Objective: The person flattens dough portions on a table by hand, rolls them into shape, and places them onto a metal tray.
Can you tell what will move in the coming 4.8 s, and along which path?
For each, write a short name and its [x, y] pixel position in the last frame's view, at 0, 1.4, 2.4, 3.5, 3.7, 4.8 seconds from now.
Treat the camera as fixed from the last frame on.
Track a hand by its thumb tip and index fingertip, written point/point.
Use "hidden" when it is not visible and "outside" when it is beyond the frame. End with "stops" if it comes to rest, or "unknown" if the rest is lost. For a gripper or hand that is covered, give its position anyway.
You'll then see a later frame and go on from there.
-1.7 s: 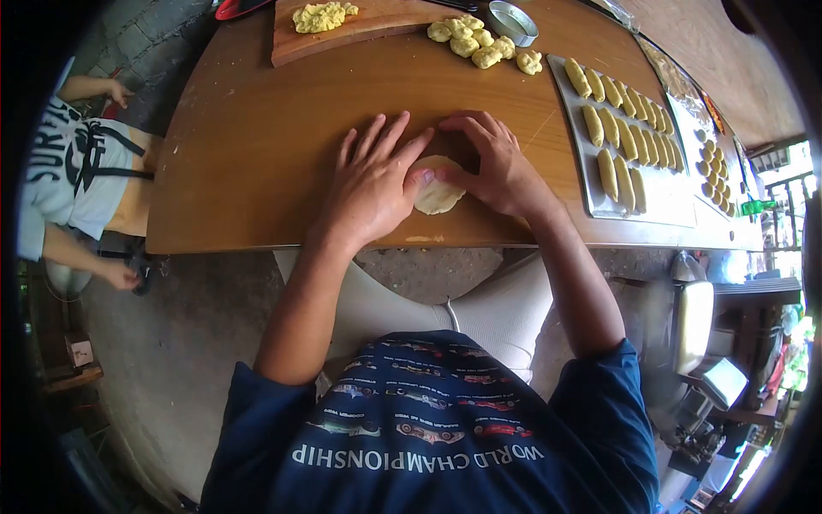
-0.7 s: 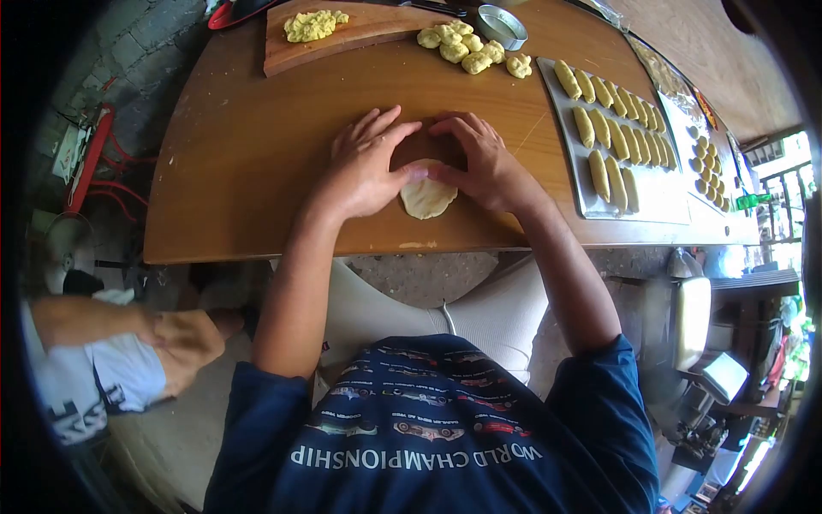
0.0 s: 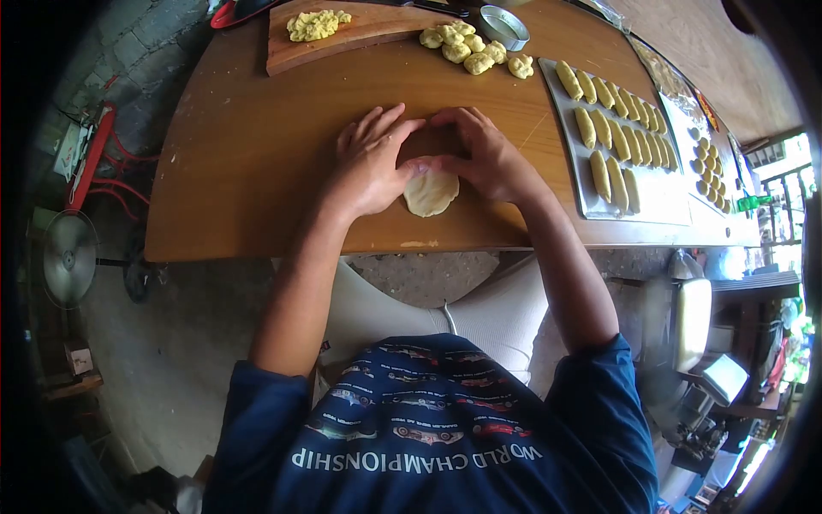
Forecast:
left hand: [417, 163]/[416, 121] [418, 152]/[415, 120] [419, 181]/[408, 135] [420, 199]/[413, 147] [415, 195]/[412, 144] [435, 227]/[420, 157]
right hand: [429, 167]/[436, 126] [431, 153]/[442, 120] [434, 191]/[458, 121] [424, 208]/[443, 126] [425, 211]/[438, 126] [437, 231]/[437, 177]

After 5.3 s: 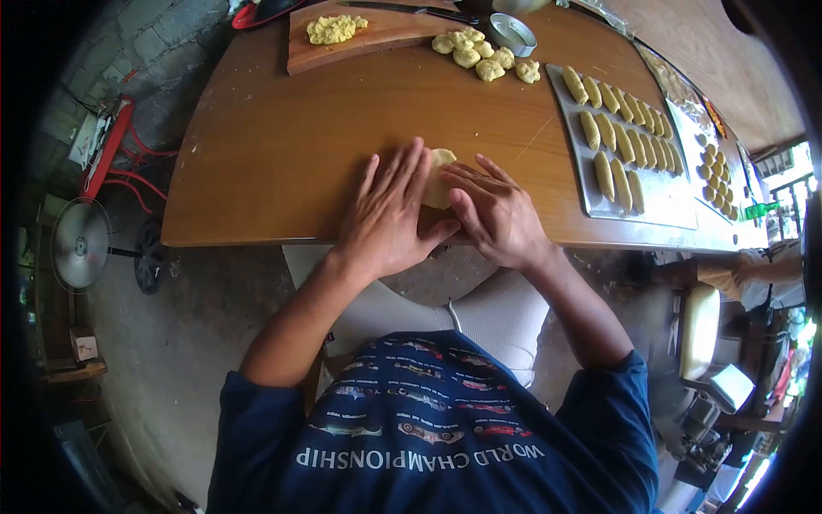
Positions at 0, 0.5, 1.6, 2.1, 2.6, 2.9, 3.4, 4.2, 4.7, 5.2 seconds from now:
left hand: [447, 224]/[422, 148] [454, 211]/[419, 143] [478, 201]/[454, 149] [484, 206]/[464, 152] [494, 208]/[456, 152] [492, 207]/[457, 153] [492, 212]/[464, 157] [494, 217]/[471, 162] [459, 206]/[436, 151] [466, 197]/[433, 141]
right hand: [443, 211]/[443, 166] [476, 120]/[456, 131] [471, 55]/[462, 75] [479, 54]/[477, 85] [475, 56]/[469, 81] [475, 54]/[467, 78] [473, 54]/[465, 75] [471, 54]/[465, 77] [474, 54]/[470, 87] [474, 52]/[475, 92]

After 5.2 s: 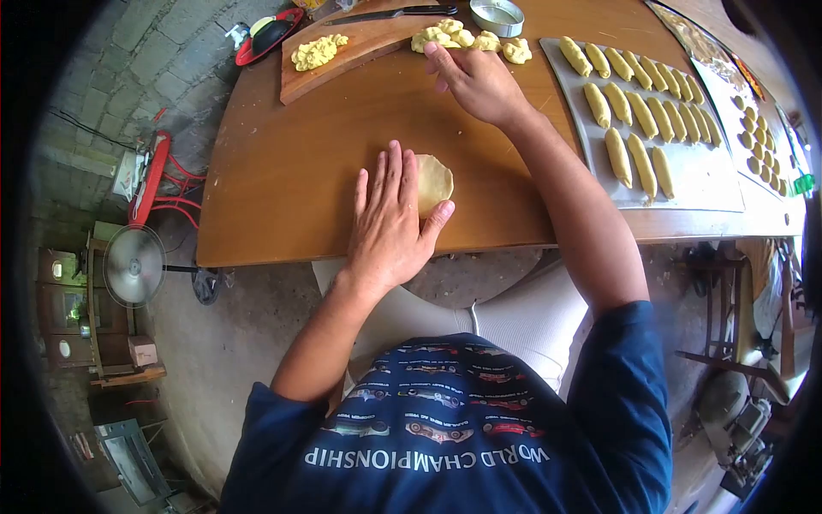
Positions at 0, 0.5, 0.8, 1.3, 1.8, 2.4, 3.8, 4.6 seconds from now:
left hand: [446, 203]/[406, 150] [462, 208]/[421, 154] [461, 208]/[421, 154] [420, 234]/[408, 171] [420, 239]/[416, 180] [420, 239]/[420, 180] [421, 238]/[430, 185] [435, 242]/[437, 186]
right hand: [425, 48]/[448, 87] [426, 52]/[438, 76] [425, 51]/[439, 76] [419, 54]/[432, 78] [417, 55]/[433, 84] [418, 55]/[431, 77] [426, 52]/[434, 56] [425, 53]/[438, 62]

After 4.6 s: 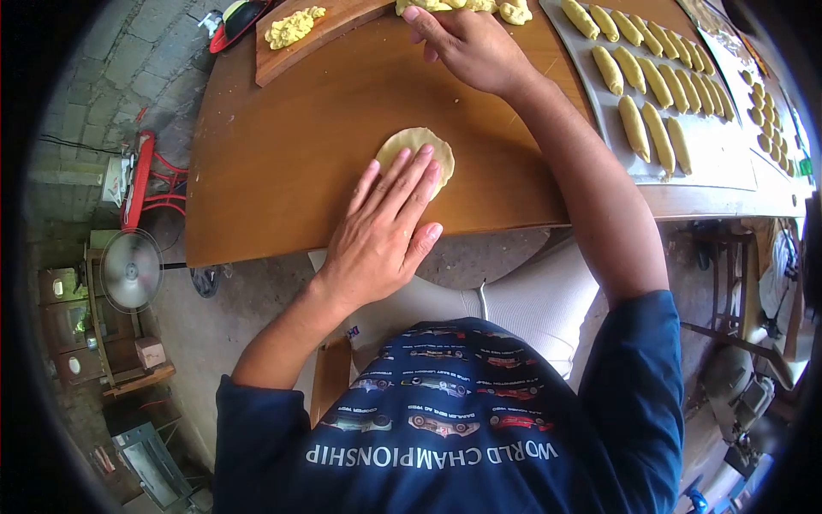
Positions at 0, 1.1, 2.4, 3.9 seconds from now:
left hand: [436, 227]/[434, 162] [455, 245]/[441, 163] [450, 239]/[402, 150] [390, 154]/[365, 104]
right hand: [411, 13]/[427, 23] [407, 15]/[424, 44] [411, 15]/[426, 44] [409, 150]/[418, 88]

